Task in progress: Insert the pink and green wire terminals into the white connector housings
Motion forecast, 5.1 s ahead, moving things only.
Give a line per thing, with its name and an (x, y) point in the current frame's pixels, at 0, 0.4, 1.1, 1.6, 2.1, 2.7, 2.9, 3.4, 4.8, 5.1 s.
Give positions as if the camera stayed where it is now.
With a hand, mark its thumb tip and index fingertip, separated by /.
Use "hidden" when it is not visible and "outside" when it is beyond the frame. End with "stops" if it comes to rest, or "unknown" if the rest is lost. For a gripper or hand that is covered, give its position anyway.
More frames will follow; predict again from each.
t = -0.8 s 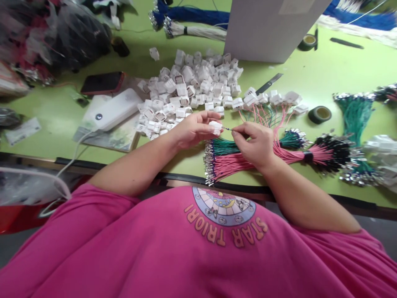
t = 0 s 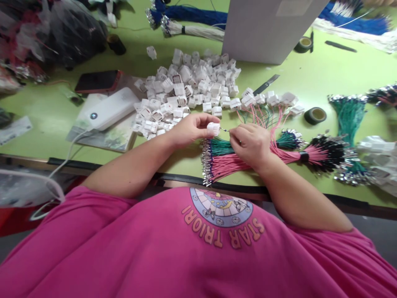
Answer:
left hand: (218, 135)/(219, 124) (222, 142)/(222, 134) (218, 135)/(217, 126) (218, 137)/(217, 127) (220, 142)/(215, 131) (221, 144)/(216, 133) (222, 140)/(215, 129) (221, 146)/(217, 135) (207, 115)/(212, 119) (217, 134)/(219, 123)
right hand: (232, 132)/(232, 142) (227, 135)/(227, 144) (228, 140)/(226, 145) (230, 138)/(231, 145) (227, 140)/(228, 147) (226, 140)/(228, 147) (227, 140)/(229, 147) (223, 142)/(226, 148) (231, 142)/(232, 147) (232, 142)/(231, 146)

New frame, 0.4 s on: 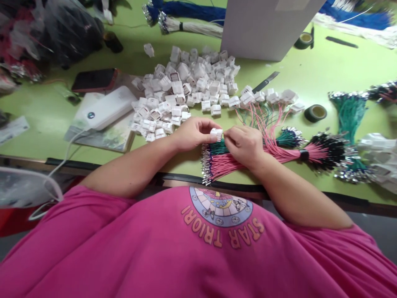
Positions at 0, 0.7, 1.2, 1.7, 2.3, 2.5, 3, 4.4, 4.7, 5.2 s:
white connector housing: hidden hidden hidden hidden hidden hidden hidden (205, 122) (210, 125) (212, 127)
green wire with terminal: hidden hidden hidden hidden hidden hidden hidden hidden (225, 139) (226, 131)
left hand: (221, 141)/(221, 133) (217, 134)/(216, 125) (217, 136)/(216, 125) (219, 141)/(214, 130) (220, 143)/(215, 132) (221, 139)/(214, 128) (221, 145)/(216, 134) (206, 114)/(211, 117) (216, 133)/(218, 121) (219, 136)/(217, 124)
right hand: (226, 134)/(226, 142) (227, 139)/(225, 143) (230, 137)/(230, 144) (226, 139)/(227, 145) (225, 139)/(227, 146) (226, 139)/(228, 146) (223, 141)/(225, 147) (231, 141)/(232, 146) (231, 141)/(231, 145) (230, 132)/(228, 137)

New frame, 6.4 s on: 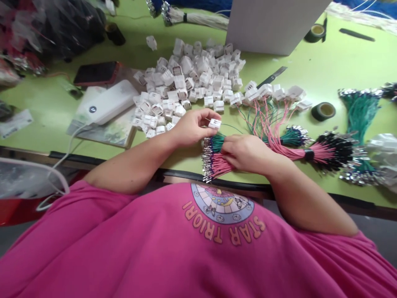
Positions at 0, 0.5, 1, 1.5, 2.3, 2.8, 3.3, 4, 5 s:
green wire with terminal: hidden hidden hidden hidden hidden (220, 142) (228, 130) (228, 128) (233, 126)
left hand: (218, 134)/(220, 122) (225, 134)/(222, 122) (223, 137)/(219, 124) (224, 139)/(220, 126) (181, 126)/(185, 119) (186, 125)/(186, 122) (216, 106)/(218, 117) (226, 129)/(222, 122) (217, 132)/(221, 120)
right hand: (225, 154)/(228, 159) (232, 136)/(230, 139) (231, 134)/(230, 141) (227, 132)/(226, 138) (223, 146)/(221, 150) (223, 145)/(220, 148) (232, 132)/(228, 137) (233, 130)/(230, 138) (235, 159)/(236, 166)

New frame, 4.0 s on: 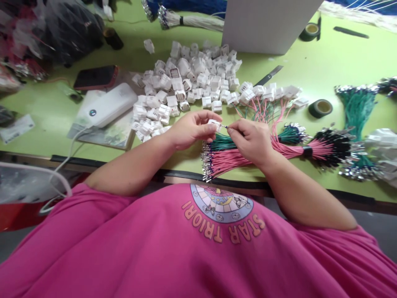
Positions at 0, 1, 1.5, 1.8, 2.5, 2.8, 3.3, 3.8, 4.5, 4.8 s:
white connector housing: (213, 125) (212, 122) (215, 126) (214, 124) (215, 127) (215, 129) (222, 122) hidden hidden hidden
pink wire with terminal: hidden hidden (226, 136) (228, 131) (226, 132) (226, 133) (231, 123) hidden hidden hidden
left hand: (223, 128)/(220, 121) (215, 131)/(218, 120) (223, 131)/(221, 122) (223, 128)/(220, 121) (222, 138)/(220, 125) (220, 139)/(221, 126) (217, 131)/(215, 119) (193, 119)/(193, 114) (190, 123)/(191, 116) (213, 141)/(214, 126)
right hand: (230, 129)/(228, 137) (233, 158)/(234, 164) (229, 140)/(227, 142) (234, 133)/(230, 138) (230, 133)/(227, 139) (230, 135)/(227, 140) (237, 125)/(233, 129) (242, 120)/(241, 125) (229, 139)/(223, 137) (231, 133)/(228, 137)

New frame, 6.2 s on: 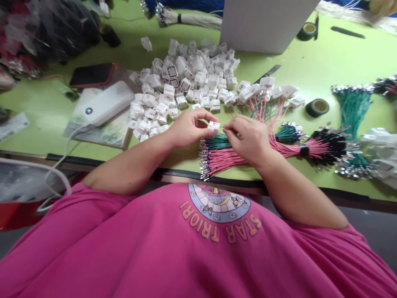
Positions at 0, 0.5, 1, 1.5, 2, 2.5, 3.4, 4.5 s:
white connector housing: (213, 127) (212, 124) (212, 124) (212, 125) (227, 118) hidden hidden hidden
pink wire with terminal: hidden hidden (225, 127) (225, 130) (236, 122) hidden hidden hidden
green wire with terminal: hidden hidden hidden hidden hidden hidden (219, 136) (223, 127)
left hand: (218, 135)/(216, 125) (216, 131)/(214, 121) (217, 127)/(214, 119) (217, 132)/(214, 122) (209, 130)/(208, 118) (183, 113)/(185, 110) (213, 128)/(216, 116) (217, 136)/(213, 124)
right hand: (228, 129)/(225, 133) (215, 158)/(216, 160) (229, 131)/(227, 136) (228, 132)/(226, 138) (238, 121)/(236, 127) (225, 136)/(223, 138) (225, 137)/(222, 140) (227, 128)/(224, 132)

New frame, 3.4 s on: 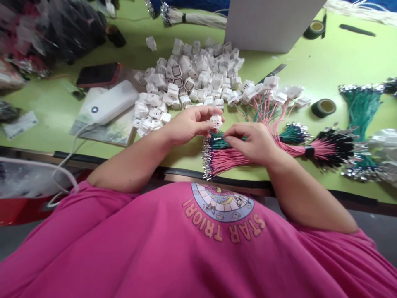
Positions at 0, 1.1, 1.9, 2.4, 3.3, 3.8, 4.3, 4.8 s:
green wire with terminal: (223, 136) (226, 127) (225, 128) (228, 126) (229, 125) (226, 128) hidden hidden
pink wire with terminal: hidden hidden hidden (222, 149) (229, 129) (225, 133) (228, 130) hidden
left hand: (217, 127)/(220, 116) (220, 135)/(217, 123) (229, 140)/(217, 128) (218, 133)/(216, 121) (226, 128)/(220, 122) (225, 138)/(218, 124) (219, 135)/(219, 122) (192, 117)/(197, 109)
right hand: (229, 137)/(225, 139) (231, 127)/(227, 131) (228, 130)/(225, 133) (225, 145)/(225, 148) (235, 131)/(229, 138) (226, 135)/(230, 143) (230, 130)/(233, 137) (236, 130)/(231, 129)

